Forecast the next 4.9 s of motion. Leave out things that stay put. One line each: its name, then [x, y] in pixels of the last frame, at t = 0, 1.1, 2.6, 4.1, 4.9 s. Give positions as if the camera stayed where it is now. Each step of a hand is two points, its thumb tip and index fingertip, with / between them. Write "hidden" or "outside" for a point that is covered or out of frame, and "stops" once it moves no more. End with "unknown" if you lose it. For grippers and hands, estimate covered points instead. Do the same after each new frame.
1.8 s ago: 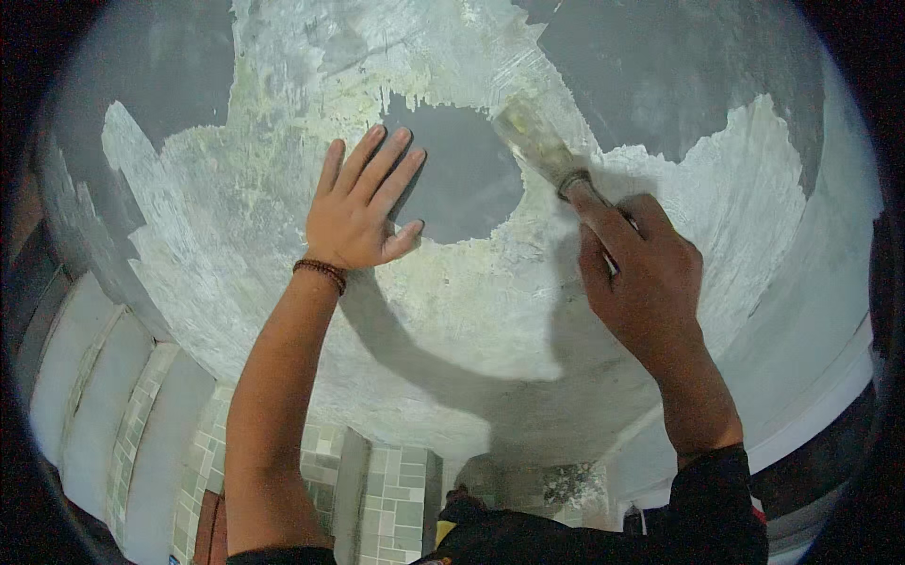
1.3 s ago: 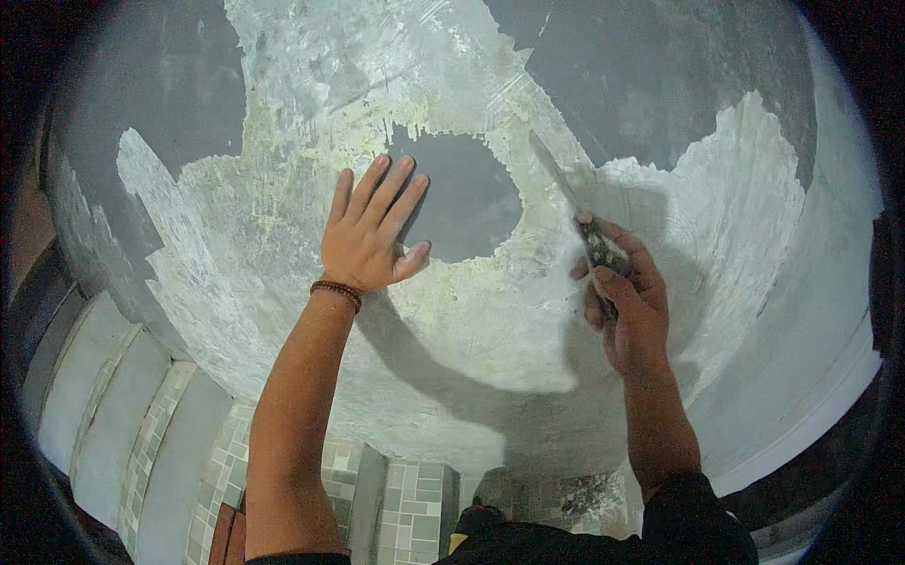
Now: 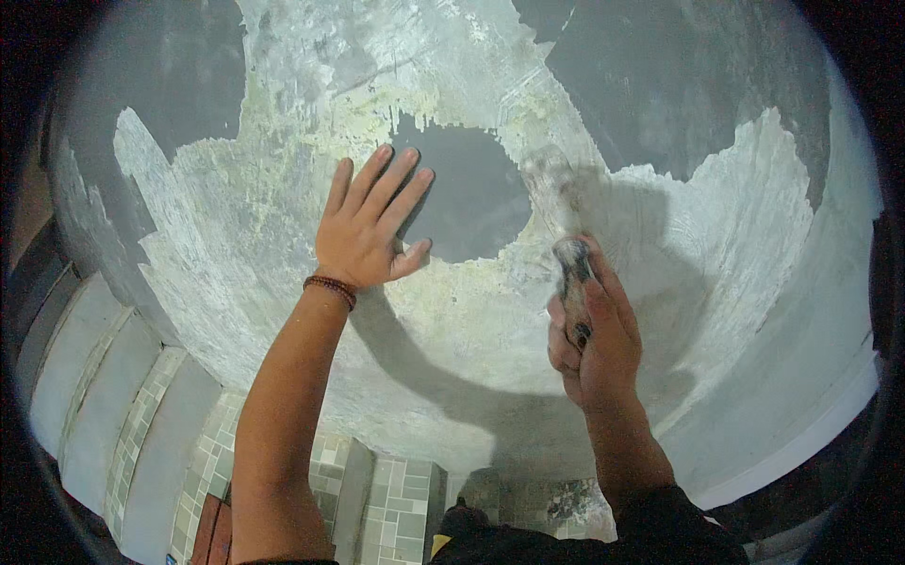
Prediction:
metal paint scraper: [568, 242] [567, 232] [579, 205] [583, 202] [578, 228]
left hand: [424, 236]/[426, 172] [426, 235]/[425, 170] [424, 236]/[427, 173] [421, 234]/[426, 172] [539, 203]/[572, 202]
right hand: [586, 274]/[572, 239] [585, 271]/[571, 238] [606, 269]/[594, 231] [610, 265]/[596, 223] [604, 282]/[607, 236]

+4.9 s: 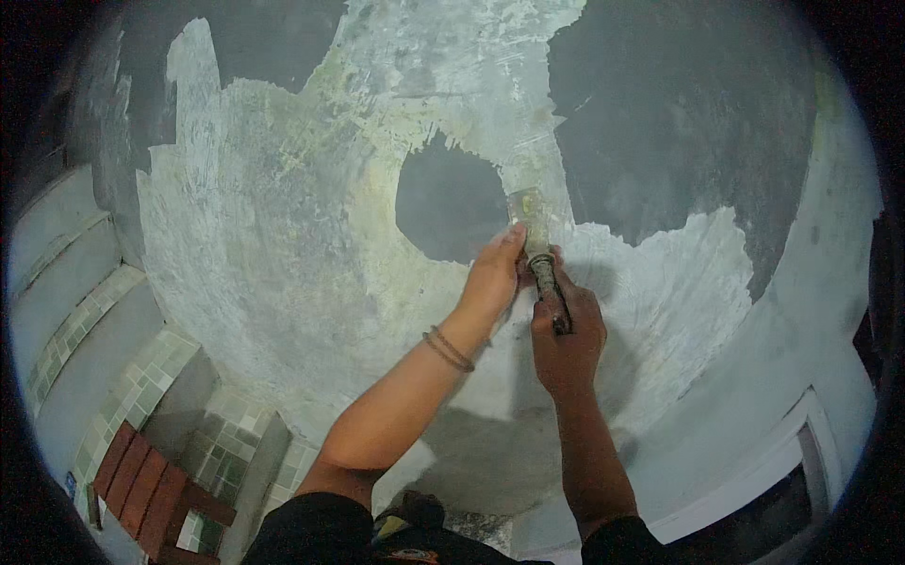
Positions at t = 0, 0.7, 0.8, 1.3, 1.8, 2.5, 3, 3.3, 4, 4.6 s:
metal paint scraper: [539, 256] [535, 256] [535, 255] [537, 251] [537, 257] [533, 233] [533, 237] [534, 230] [533, 240] [538, 267]
left hand: [514, 228]/[540, 236] [517, 229]/[552, 249] [516, 227]/[551, 247] [539, 265]/[542, 254] [541, 263]/[542, 246] [527, 230]/[546, 249] [524, 224]/[545, 247] [534, 233]/[546, 239] [521, 219]/[548, 244] [536, 242]/[554, 262]
right hand: [548, 302]/[560, 267] [538, 307]/[546, 274] [538, 307]/[545, 272] [538, 303]/[543, 268] [538, 299]/[541, 262] [537, 293]/[535, 260] [535, 295]/[539, 252] [536, 291]/[538, 251] [537, 289]/[536, 248] [533, 307]/[539, 262]

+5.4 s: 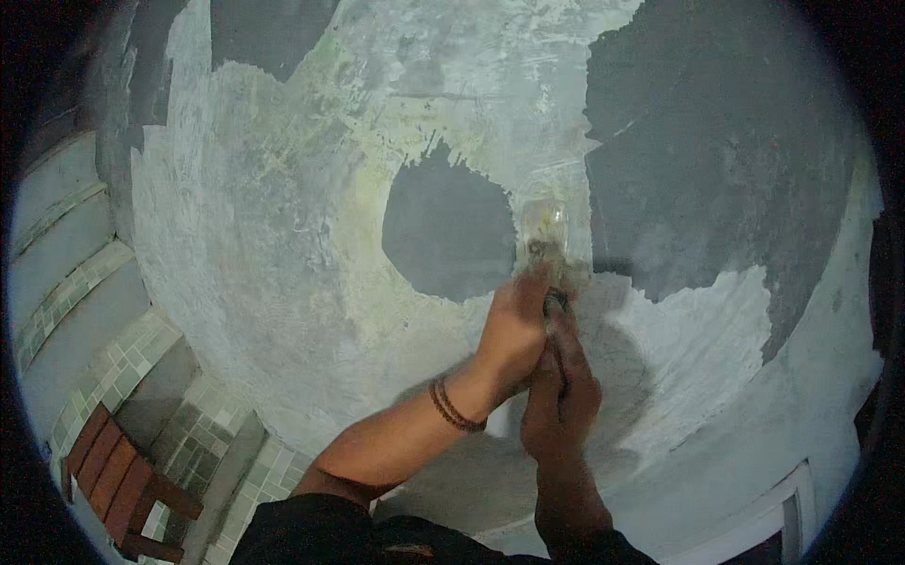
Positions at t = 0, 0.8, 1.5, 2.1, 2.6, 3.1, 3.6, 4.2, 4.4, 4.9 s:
metal paint scraper: [553, 288] [540, 353] [533, 359] [535, 345] [540, 333] [537, 320] [540, 312] [540, 318] [541, 280] [536, 308]
left hand: [545, 281]/[560, 311] [535, 337]/[551, 358] [528, 335]/[543, 356] [534, 329]/[543, 345] [523, 314]/[544, 337] [519, 298]/[550, 327] [530, 287]/[550, 306] [531, 295]/[553, 317] [545, 278]/[553, 292] [538, 296]/[543, 295]
right hand: [546, 365]/[548, 320] [534, 409]/[540, 366] [531, 408]/[532, 364] [528, 403]/[538, 354] [533, 393]/[541, 342] [536, 381]/[539, 337] [538, 369]/[540, 324] [539, 370]/[544, 314] [544, 356]/[546, 309] [526, 359]/[541, 302]

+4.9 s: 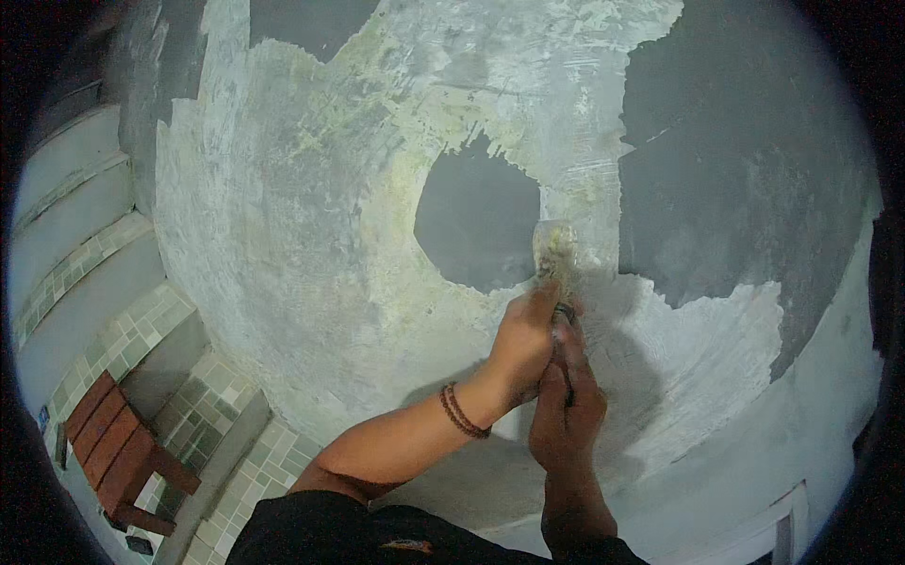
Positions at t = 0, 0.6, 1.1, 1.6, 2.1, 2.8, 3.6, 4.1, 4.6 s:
metal paint scraper: [561, 304] [554, 366] [554, 346] [559, 318] [551, 370] [551, 368] [578, 270] [498, 391] [488, 373]
left hand: [563, 293]/[568, 292] [551, 359]/[558, 361] [554, 330]/[563, 341] [547, 293]/[566, 326] [556, 370]/[554, 361] [546, 350]/[557, 367] [576, 267]/[577, 287] [482, 373]/[506, 388] [472, 342]/[501, 357]
right hand: [550, 352]/[567, 297] [542, 419]/[552, 375] [549, 397]/[553, 354] [545, 381]/[562, 331] [544, 417]/[553, 375] [538, 415]/[550, 367] [569, 347]/[581, 297] [505, 449]/[513, 408] [492, 427]/[495, 389]

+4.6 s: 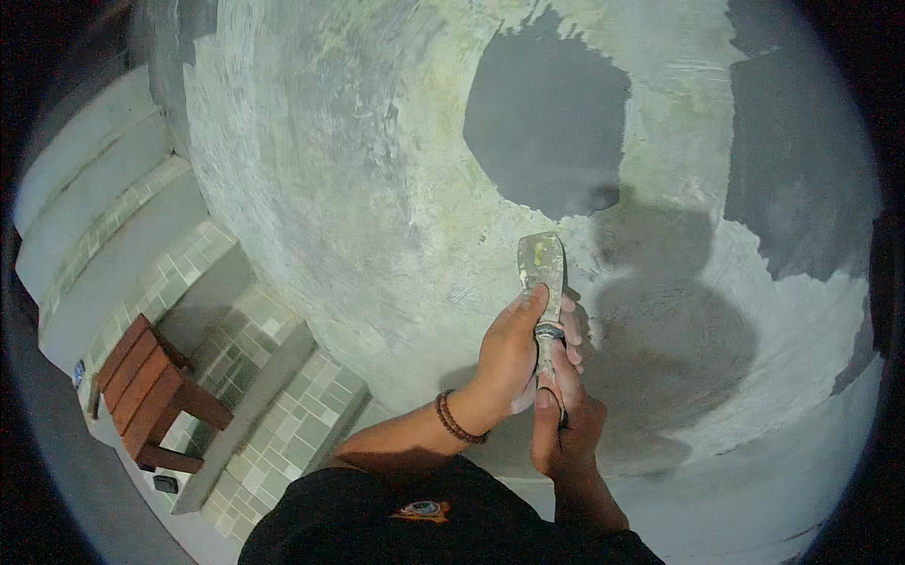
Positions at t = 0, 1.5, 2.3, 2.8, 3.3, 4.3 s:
left hand: [532, 282]/[566, 304] [542, 264]/[573, 290] [539, 261]/[570, 289] [536, 261]/[564, 289] [542, 275]/[566, 304] [528, 253]/[560, 283]
right hand: [543, 391]/[553, 344] [558, 373]/[556, 323] [545, 380]/[554, 314] [537, 390]/[552, 323] [537, 400]/[549, 339] [539, 382]/[543, 329]

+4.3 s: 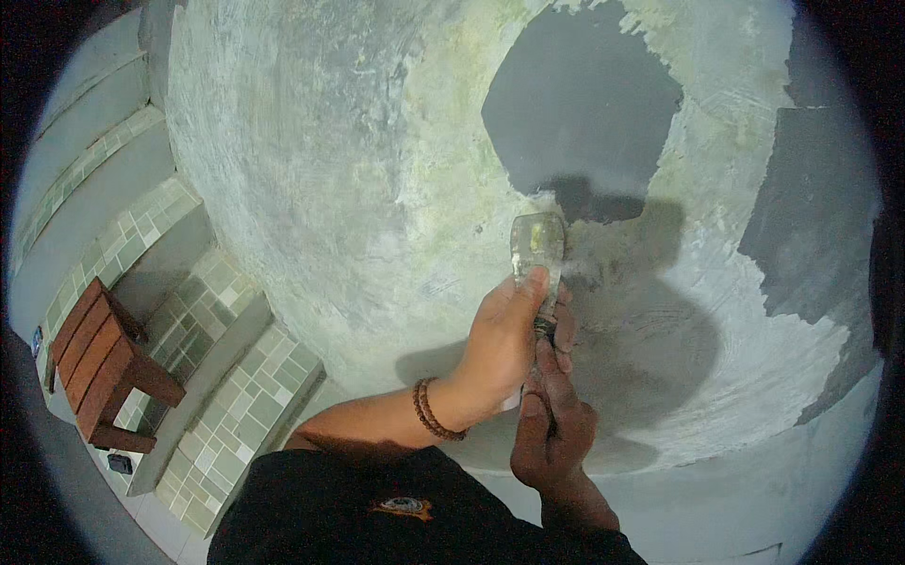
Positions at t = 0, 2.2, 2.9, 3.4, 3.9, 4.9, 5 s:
metal paint scraper: [543, 318] [527, 298] [525, 304] [522, 307] [521, 304] [519, 302] [516, 289]
left hand: [532, 253]/[557, 289] [512, 245]/[545, 284] [512, 245]/[541, 280] [514, 245]/[537, 276] [509, 242]/[529, 274] [504, 237]/[528, 271] [503, 236]/[528, 270]
right hand: [525, 393]/[535, 337] [524, 381]/[528, 326] [520, 379]/[521, 324] [518, 375]/[520, 319] stops

